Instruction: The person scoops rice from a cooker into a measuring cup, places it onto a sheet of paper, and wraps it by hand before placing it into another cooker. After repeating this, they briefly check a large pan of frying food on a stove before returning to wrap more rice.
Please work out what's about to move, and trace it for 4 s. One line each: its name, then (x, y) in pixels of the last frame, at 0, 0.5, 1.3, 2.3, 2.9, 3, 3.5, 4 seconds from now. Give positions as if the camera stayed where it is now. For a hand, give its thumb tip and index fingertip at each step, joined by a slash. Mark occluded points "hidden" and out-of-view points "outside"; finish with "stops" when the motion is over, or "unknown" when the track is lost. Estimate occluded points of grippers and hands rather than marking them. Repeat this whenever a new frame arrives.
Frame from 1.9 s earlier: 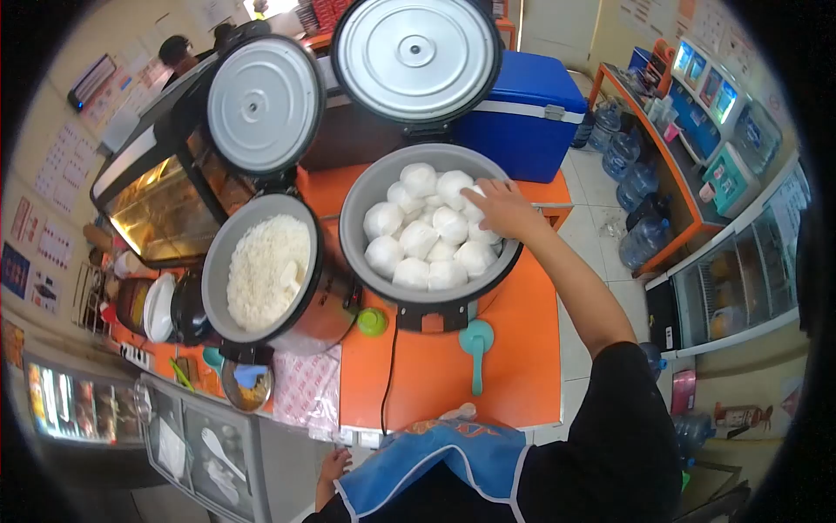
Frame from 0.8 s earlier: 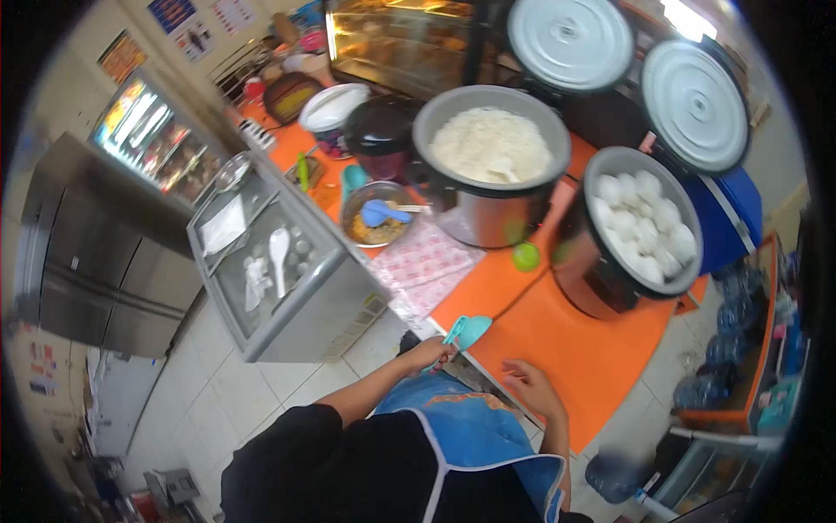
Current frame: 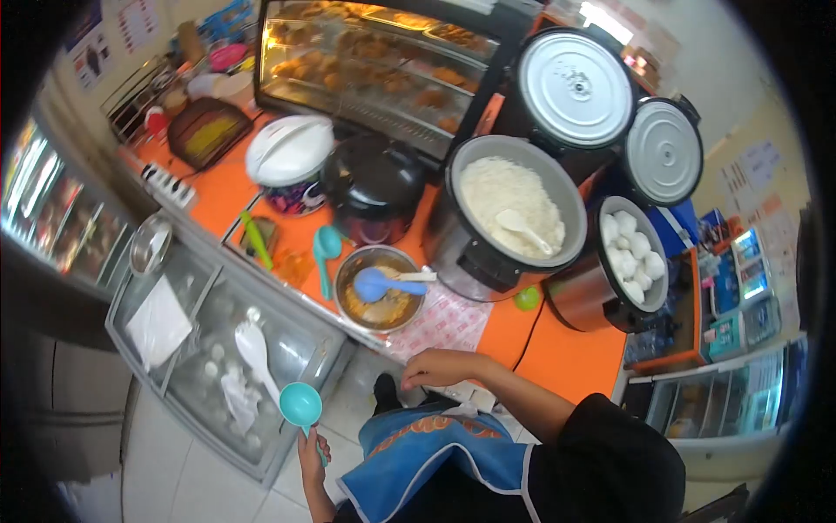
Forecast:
teal measuring scoop: (302, 409) (458, 158) (501, 205) (509, 255) (521, 202) (510, 210) (501, 189) (507, 184)
white rice paddle: (521, 228) (518, 220) (612, 265) (583, 269) (586, 212) (583, 196) (570, 171) (577, 174)
left hand: (313, 424)/(319, 420) (458, 175)/(450, 159) (508, 194)/(505, 188) (518, 227)/(517, 228) (539, 209)/(537, 211) (538, 216)/(534, 215) (529, 204)/(523, 199) (532, 206)/(529, 202)
right hand: (411, 383)/(408, 381) (536, 229)/(538, 224) (614, 294)/(613, 286) (573, 286)/(575, 281) (585, 259)/(590, 226) (579, 245)/(580, 211) (565, 221)/(561, 191) (559, 218)/(557, 195)

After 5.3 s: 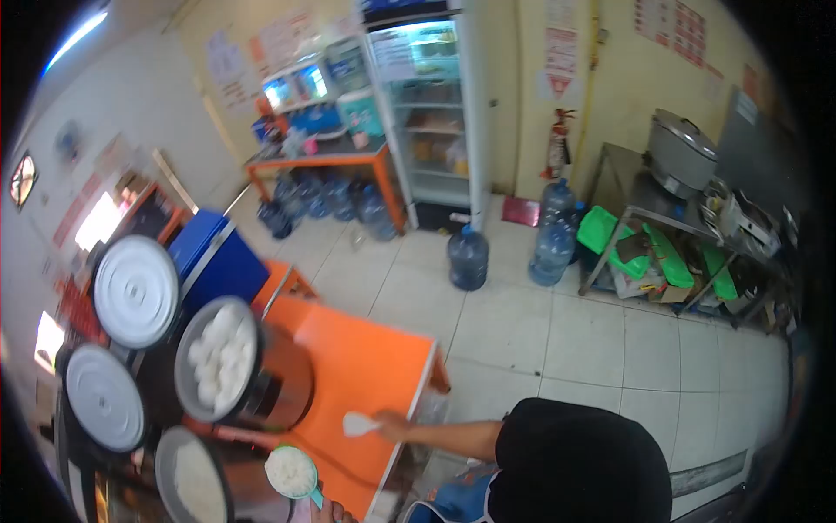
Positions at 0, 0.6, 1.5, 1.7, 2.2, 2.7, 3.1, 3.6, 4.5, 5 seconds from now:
teal measuring scoop: (294, 475) (628, 246) (695, 250) (695, 262) (693, 302) (674, 265) (656, 279) (637, 287) (473, 459) (375, 517)
left hand: (323, 501)/(340, 498) (620, 250)/(623, 266) (645, 150)/(646, 154) (643, 154)/(645, 150) (670, 201)/(676, 200) (679, 233)/(684, 240) (672, 249)/(676, 258) (658, 272)/(658, 283) unknown
right hand: (376, 427)/(375, 422) (628, 255)/(622, 247) (690, 245)/(691, 251) (690, 256)/(690, 262) (687, 294)/(688, 300) (668, 256)/(672, 268) (650, 271)/(654, 280) (631, 276)/(635, 288) (491, 450)/(485, 474) (387, 516)/outside

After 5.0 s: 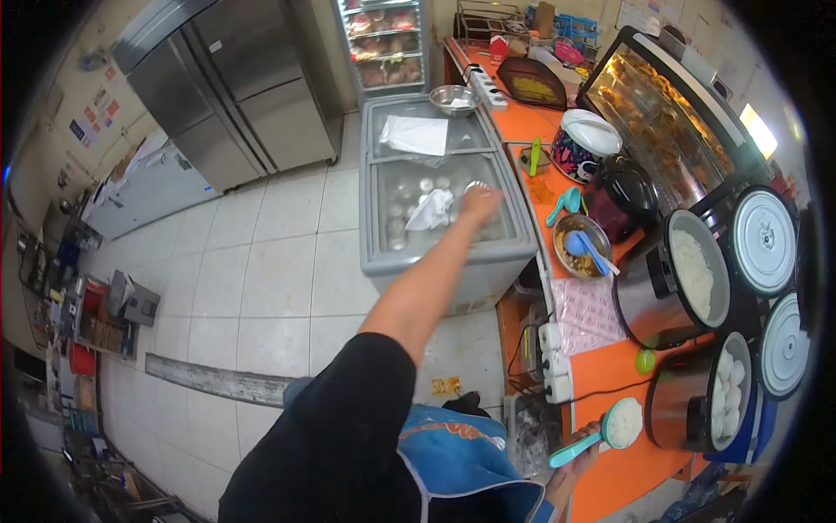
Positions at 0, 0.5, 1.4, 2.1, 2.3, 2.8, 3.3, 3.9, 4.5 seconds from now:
teal measuring scoop: (615, 428) (640, 319) (647, 307) (704, 392) (728, 352) (643, 383) (628, 343) (635, 356) (635, 353)
stack of white wrapping paper: (415, 135) (415, 135) (472, 104) (633, 348) (629, 360) (598, 321) (587, 300) (599, 308) (609, 321)
clear plastic bag: (415, 139) (415, 139) (473, 103) (630, 354) (628, 364) (600, 325) (590, 304) (602, 311) (611, 323)
left hand: (504, 189)/(497, 193) (387, 131)/(384, 147) (464, 98)/(463, 94) (637, 334)/(637, 320) (635, 346)/(636, 333) (599, 300)/(598, 291) (587, 279)/(582, 272) (601, 288)/(598, 281) (615, 302)/(611, 296)
right hand: (605, 433)/(602, 421) (617, 323)/(618, 310) (627, 313)/(634, 306) (701, 401)/(703, 390) (726, 369)/(726, 355) (638, 387)/(637, 380) (622, 348)/(623, 345) (626, 360)/(626, 364) (627, 355)/(628, 360)

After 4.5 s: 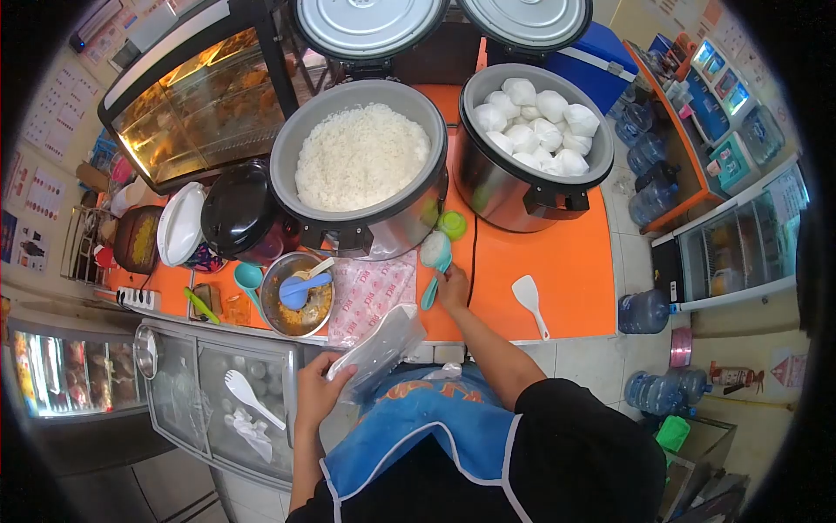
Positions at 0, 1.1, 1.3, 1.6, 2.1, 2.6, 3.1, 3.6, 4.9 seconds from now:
stack of white wrapping paper: (379, 350) (383, 337) (393, 334) (398, 333) (395, 326) (393, 271) (396, 298) (374, 282) (408, 226)
clear plastic bag: (381, 354) (383, 336) (394, 336) (399, 337) (396, 315) (394, 266) (402, 292) (373, 285) (410, 230)
left hand: (354, 365)/(347, 360) (368, 315)/(371, 309) (366, 349)/(367, 336) (361, 338)/(367, 335) (332, 302)/(338, 296) (373, 329)/(362, 302) (333, 331)/(331, 307) (320, 322)/(312, 291) (404, 344)/(392, 330)
right hand: (435, 268)/(442, 265) (412, 335)/(404, 322) (421, 316)/(416, 306) (435, 315)/(420, 303) (450, 315)/(439, 307) (472, 261)/(468, 238) (462, 305)/(456, 258) (446, 297)/(445, 267) (456, 290)/(460, 294)

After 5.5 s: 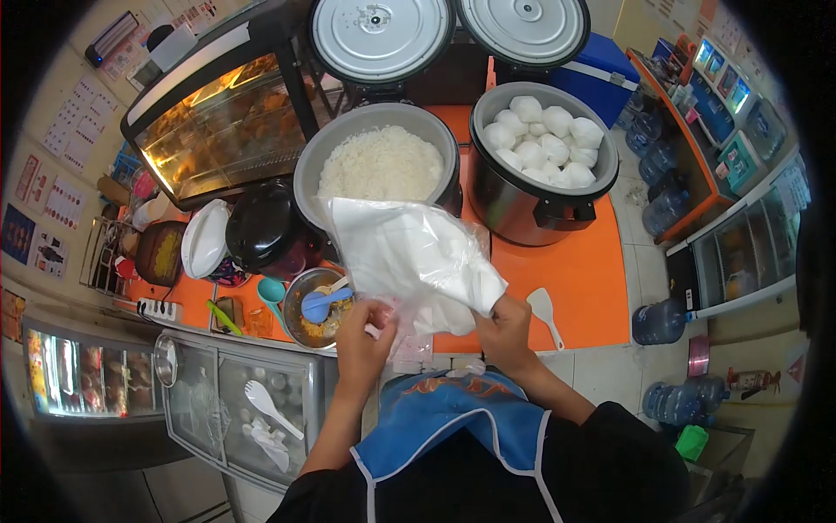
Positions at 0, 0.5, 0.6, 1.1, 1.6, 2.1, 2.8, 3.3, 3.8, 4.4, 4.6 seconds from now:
stack of white wrapping paper: (413, 261) (419, 337) (439, 330) (451, 314) (455, 291) (466, 294) (443, 316) (496, 293) (511, 310) (450, 337) (472, 312)
clear plastic bag: (413, 268) (416, 337) (433, 333) (439, 313) (437, 290) (424, 289) (369, 317) (295, 319) (213, 393) stops
left hand: (395, 318)/(388, 310) (358, 317)/(361, 293) (361, 325)/(365, 314) (340, 285)/(344, 287) (359, 306)/(364, 312) (334, 303)/(341, 304) (295, 312)/(301, 312) (199, 351)/(208, 347) (196, 421)/(210, 419) (369, 279)/(426, 293) (412, 282)/(437, 295)
right hand: (474, 301)/(473, 292) (485, 343)/(483, 336) (499, 337)/(503, 333) (528, 314)/(524, 301) (520, 295)/(519, 280) (539, 277)/(534, 264) (499, 304)/(491, 293) (564, 283)/(555, 273) (548, 286)/(539, 275) (517, 330)/(502, 322) (525, 349)/(515, 338)

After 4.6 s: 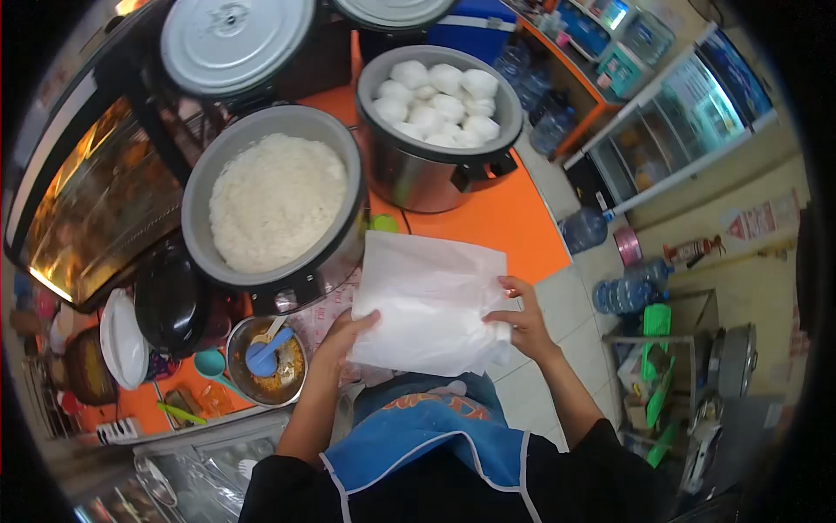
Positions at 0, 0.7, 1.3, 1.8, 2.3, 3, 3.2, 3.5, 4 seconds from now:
white rice paddle: hidden (523, 234) (524, 211) stops
stack of white wrapping paper: (430, 303) (489, 253) (478, 270) (479, 269) (479, 269) (485, 262) stops
left hand: (359, 300)/(385, 300) (493, 254)/(480, 242) (462, 278)/(438, 262) (495, 297)/(472, 262) (493, 299)/(470, 261) (463, 279)/(449, 260) (466, 291)/(453, 270) (481, 282)/(468, 261) (453, 280)/(438, 268)
right hand: (499, 318)/(488, 313) (527, 252)/(531, 243) (533, 230)/(539, 215) (505, 289)/(494, 252) (514, 282)/(508, 248) (528, 279)/(532, 267) (532, 276)/(537, 261) (505, 277)/(505, 248) (491, 272)/(489, 250)

